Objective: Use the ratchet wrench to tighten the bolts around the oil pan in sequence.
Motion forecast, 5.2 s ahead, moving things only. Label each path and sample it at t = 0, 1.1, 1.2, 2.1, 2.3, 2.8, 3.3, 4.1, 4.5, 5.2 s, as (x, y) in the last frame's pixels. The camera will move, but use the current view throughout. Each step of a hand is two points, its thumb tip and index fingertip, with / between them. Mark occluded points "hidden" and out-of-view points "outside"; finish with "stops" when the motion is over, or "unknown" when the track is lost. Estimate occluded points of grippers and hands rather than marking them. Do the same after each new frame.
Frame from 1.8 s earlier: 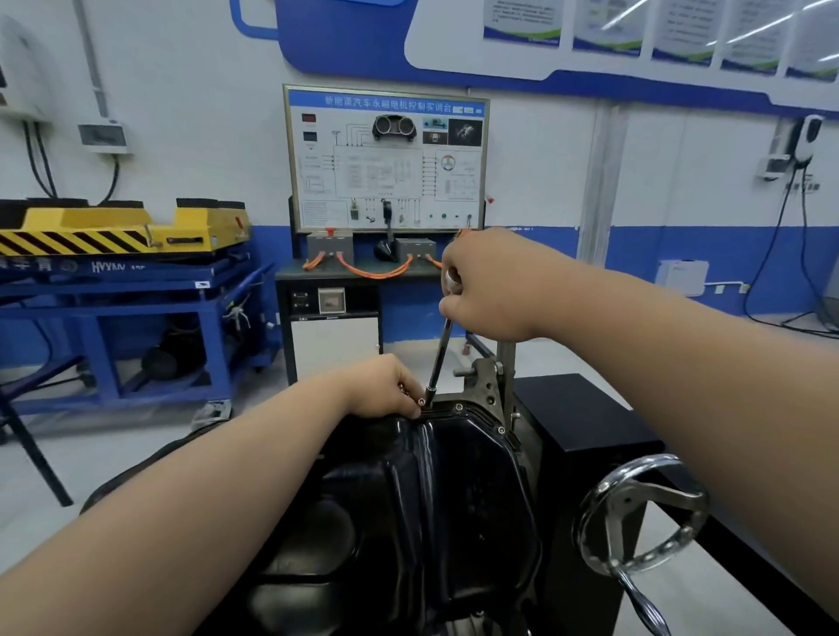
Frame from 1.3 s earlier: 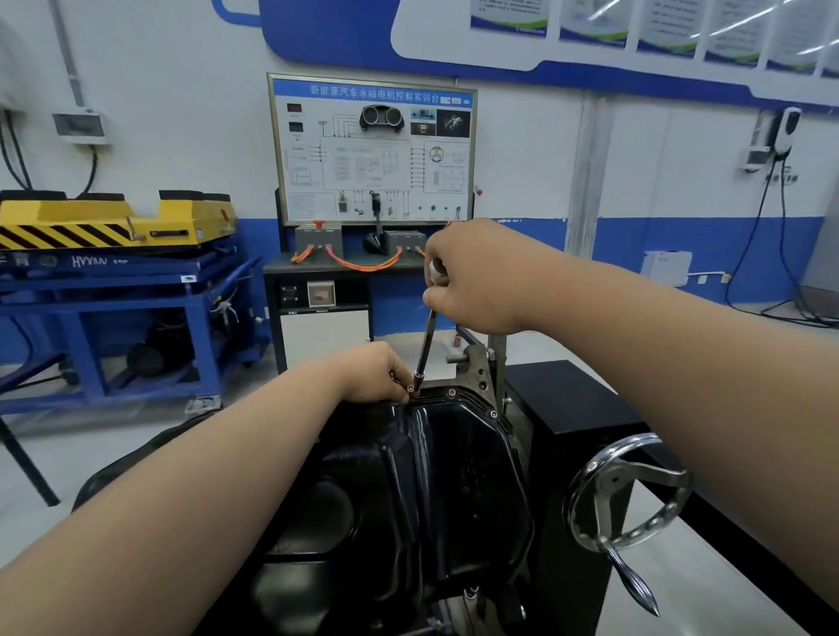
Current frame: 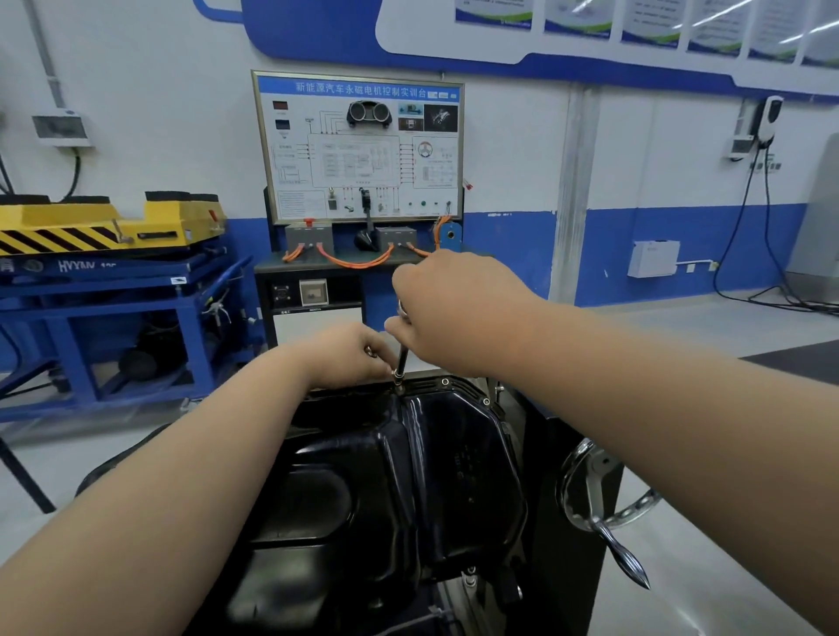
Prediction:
red-handled ratchet wrench with extension: (404, 317) (403, 311) (412, 307) (430, 348) (429, 325) (406, 316) (440, 368) (421, 322) (409, 322) (408, 319)
handful of silver bolts: (371, 351) (380, 350) (380, 350) hidden hidden hidden (390, 355) (394, 364) (386, 360) (381, 348)
left hand: (392, 368)/(395, 373) (413, 343)/(422, 359) (416, 341)/(415, 355) (413, 345)/(407, 355) (425, 344)/(413, 351) (418, 337)/(402, 361) (413, 343)/(400, 357) (417, 352)/(408, 350) (412, 355)/(407, 356) (424, 354)/(408, 364)
right hand: (391, 305)/(424, 309) (392, 315)/(434, 325) (396, 317)/(441, 312) (395, 316)/(462, 330) (431, 309)/(437, 306) (415, 313)/(444, 308) (397, 329)/(453, 326) (405, 345)/(430, 316) (391, 340)/(433, 314) (391, 333)/(441, 314)

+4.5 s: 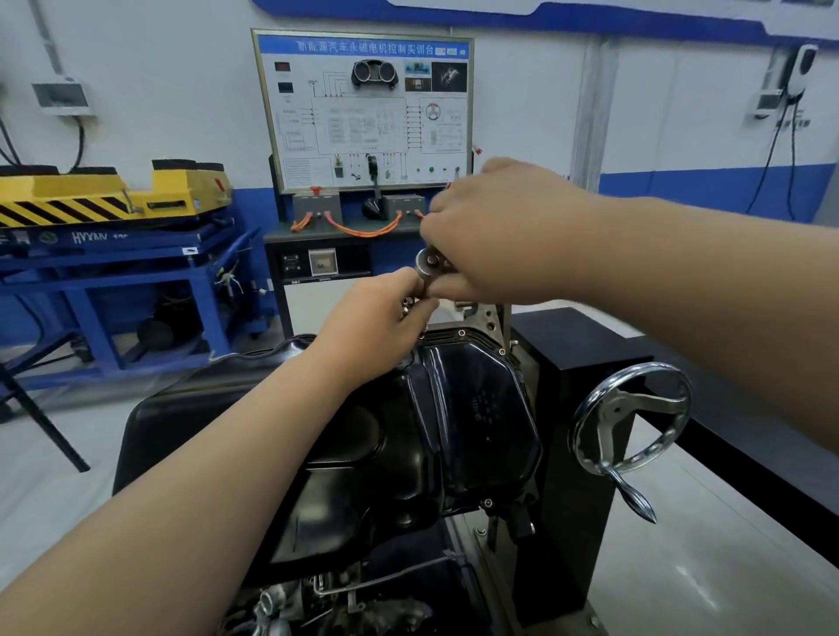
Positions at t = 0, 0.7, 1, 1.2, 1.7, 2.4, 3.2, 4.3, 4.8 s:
red-handled ratchet wrench with extension: (431, 264) (430, 260) (440, 269) (452, 310) (449, 310) (445, 312) (440, 282) (458, 312) (482, 321)
left hand: (433, 298)/(428, 301) (444, 297)/(430, 307) (443, 306)/(445, 306) (444, 292)/(434, 303) (433, 291)/(424, 306) (437, 290)/(421, 292) (441, 302)/(434, 315) (400, 303)/(400, 314) (422, 294)/(409, 308)
right hand: (416, 278)/(456, 253) (415, 272)/(464, 253) (446, 267)/(431, 246) (410, 266)/(482, 252) (402, 262)/(469, 260) (415, 254)/(480, 263) (437, 272)/(440, 260) (397, 285)/(452, 269) (415, 287)/(473, 263)

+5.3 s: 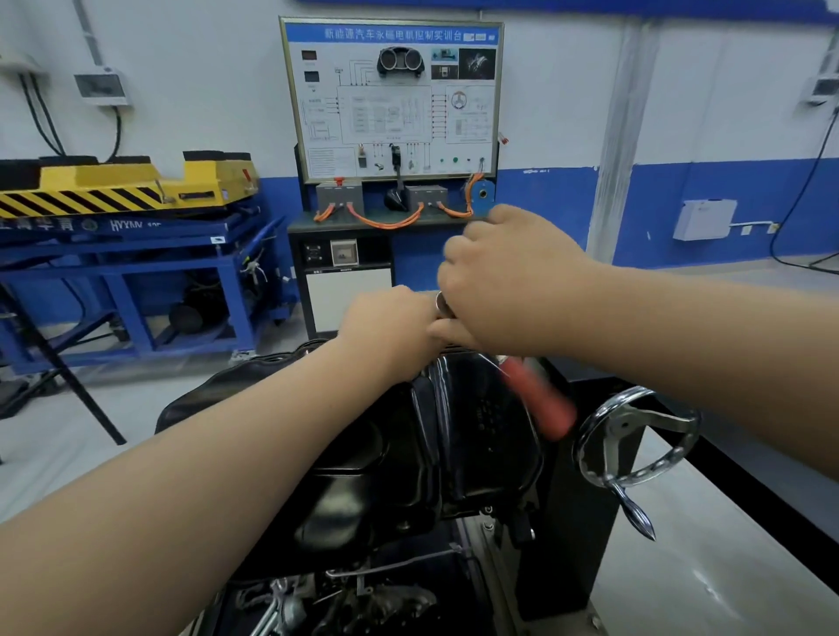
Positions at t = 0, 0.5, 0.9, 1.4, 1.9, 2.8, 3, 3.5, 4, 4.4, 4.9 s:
red-handled ratchet wrench with extension: (488, 349) (468, 353) (437, 318) (443, 317) (452, 303) (451, 283) (450, 280) (477, 328) (448, 282) (442, 292) (441, 289)
left hand: (431, 317)/(422, 330) (435, 322)/(424, 327) (438, 319)/(424, 329) (447, 321)/(425, 332) (451, 309)/(432, 312) (461, 304)/(431, 310) (444, 302)/(430, 313) (421, 302)/(417, 315) (456, 304)/(421, 320) (448, 298)/(414, 319) (448, 298)/(414, 321)
right hand: (424, 314)/(469, 289) (414, 327)/(466, 300) (424, 326)/(467, 303) (430, 328)/(479, 306) (440, 312)/(485, 292) (443, 296)/(479, 272) (434, 294)/(478, 276) (416, 291)/(476, 284) (436, 291)/(485, 268) (441, 286)/(464, 271) (437, 291)/(468, 270)

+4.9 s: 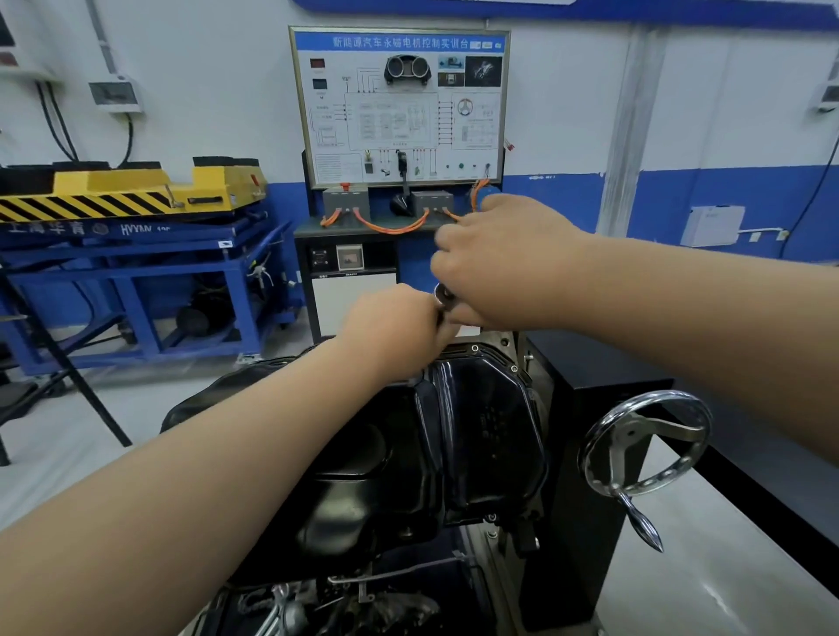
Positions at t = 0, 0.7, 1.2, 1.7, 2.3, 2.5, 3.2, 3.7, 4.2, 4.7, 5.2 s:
red-handled ratchet wrench with extension: (446, 295) (456, 306) (461, 310) (466, 320) (454, 249) (443, 249) (437, 260) (450, 253) (451, 257) (445, 247) (436, 243)
small silver bolt: hidden hidden (348, 323) (383, 318) (374, 322) (371, 323) (361, 326) (383, 334) (372, 326) (391, 350) (391, 352)
handful of silver bolts: hidden hidden (347, 350) hidden hidden hidden hidden (364, 332) hidden hidden hidden
left hand: (453, 304)/(419, 327) (458, 312)/(432, 327) (354, 311)/(368, 317) (391, 307)/(390, 319) (394, 323)/(387, 330) (391, 346)/(394, 345) (381, 309)/(368, 317) (391, 309)/(390, 332) (381, 302)/(380, 320) (384, 344)/(394, 350) (387, 349)/(398, 348)
right hand: (441, 297)/(473, 276) (447, 314)/(489, 300) (437, 311)/(495, 309) (451, 323)/(458, 317) (437, 255)/(440, 259) (426, 258)/(432, 262) (419, 264)/(427, 268) (431, 257)/(440, 263) (435, 261)/(441, 268) (428, 252)/(432, 258) (423, 248)/(426, 256)

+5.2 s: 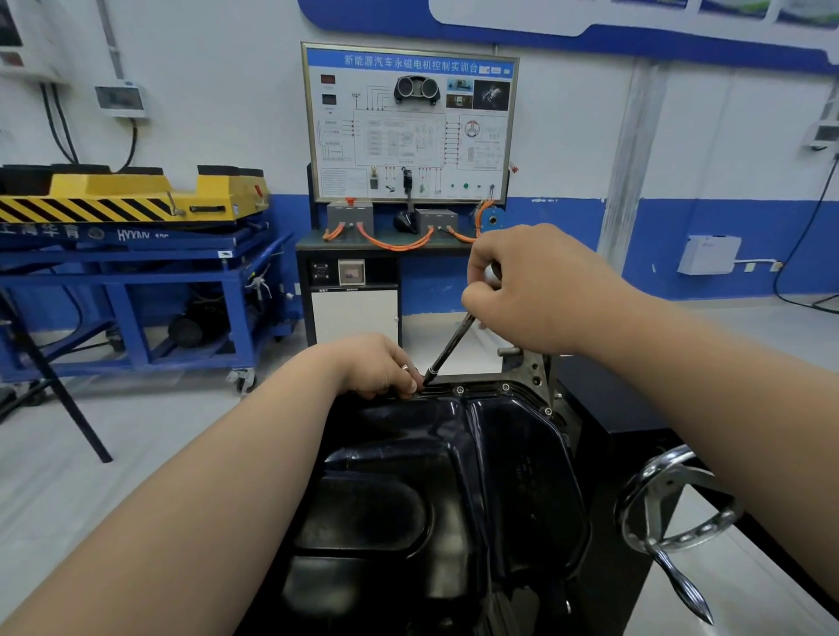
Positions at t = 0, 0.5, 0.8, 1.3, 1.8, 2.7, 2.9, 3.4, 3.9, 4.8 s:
red-handled ratchet wrench with extension: (489, 279) (476, 289) (462, 298) (443, 333) (413, 397) (408, 398) (405, 379) (403, 357) (423, 339) (414, 327)
left hand: (412, 385)/(423, 385) (416, 388)/(421, 387) (409, 388)/(417, 390) (406, 386)/(410, 390) (400, 381)/(402, 385) (394, 373)/(403, 380) (371, 316)/(393, 321) (404, 373)/(402, 388) (412, 373)/(398, 378) (425, 351)/(409, 359)
right hand: (474, 283)/(477, 293) (458, 298)/(467, 304) (446, 306)/(446, 307) (422, 332)/(429, 327) (433, 399)/(398, 372) (424, 380)/(402, 359) (411, 351)/(413, 340) (381, 348)/(402, 333) (401, 343)/(452, 333) (415, 312)/(443, 311)

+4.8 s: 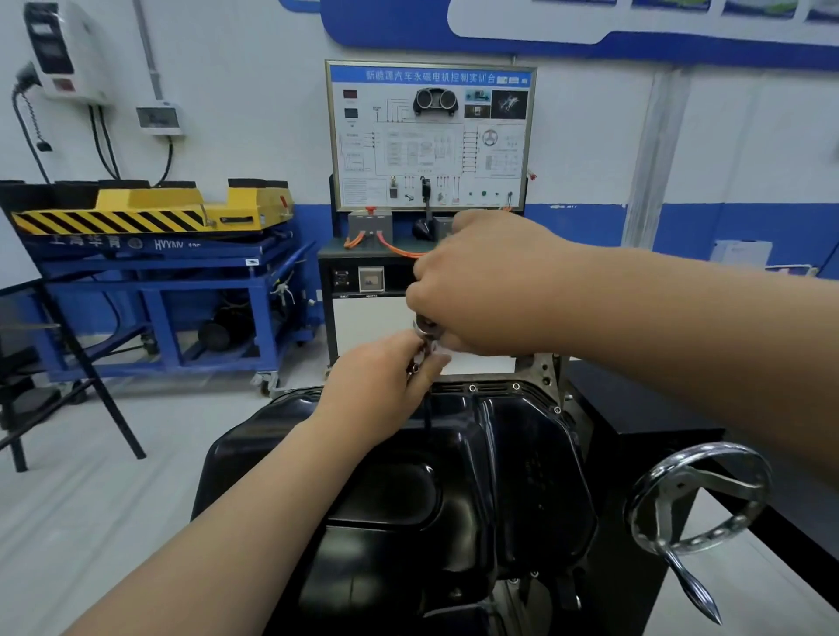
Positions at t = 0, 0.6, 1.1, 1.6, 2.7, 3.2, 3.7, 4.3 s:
red-handled ratchet wrench with extension: (427, 327) (448, 342) (434, 373) (451, 386) (448, 376) (428, 342) (422, 343) (442, 352)
left hand: (438, 349)/(423, 357) (424, 351)/(412, 367) (427, 355)/(417, 364) (427, 367)/(431, 378) (430, 359)/(431, 368) (428, 362)/(421, 368) (422, 355)/(415, 372) (450, 347)/(435, 361)
right hand: (428, 313)/(453, 312) (414, 326)/(463, 320) (405, 335)/(478, 327) (413, 335)/(479, 337) (408, 333)/(471, 332) (425, 334)/(454, 327) (420, 340)/(427, 328) (435, 341)/(424, 327)

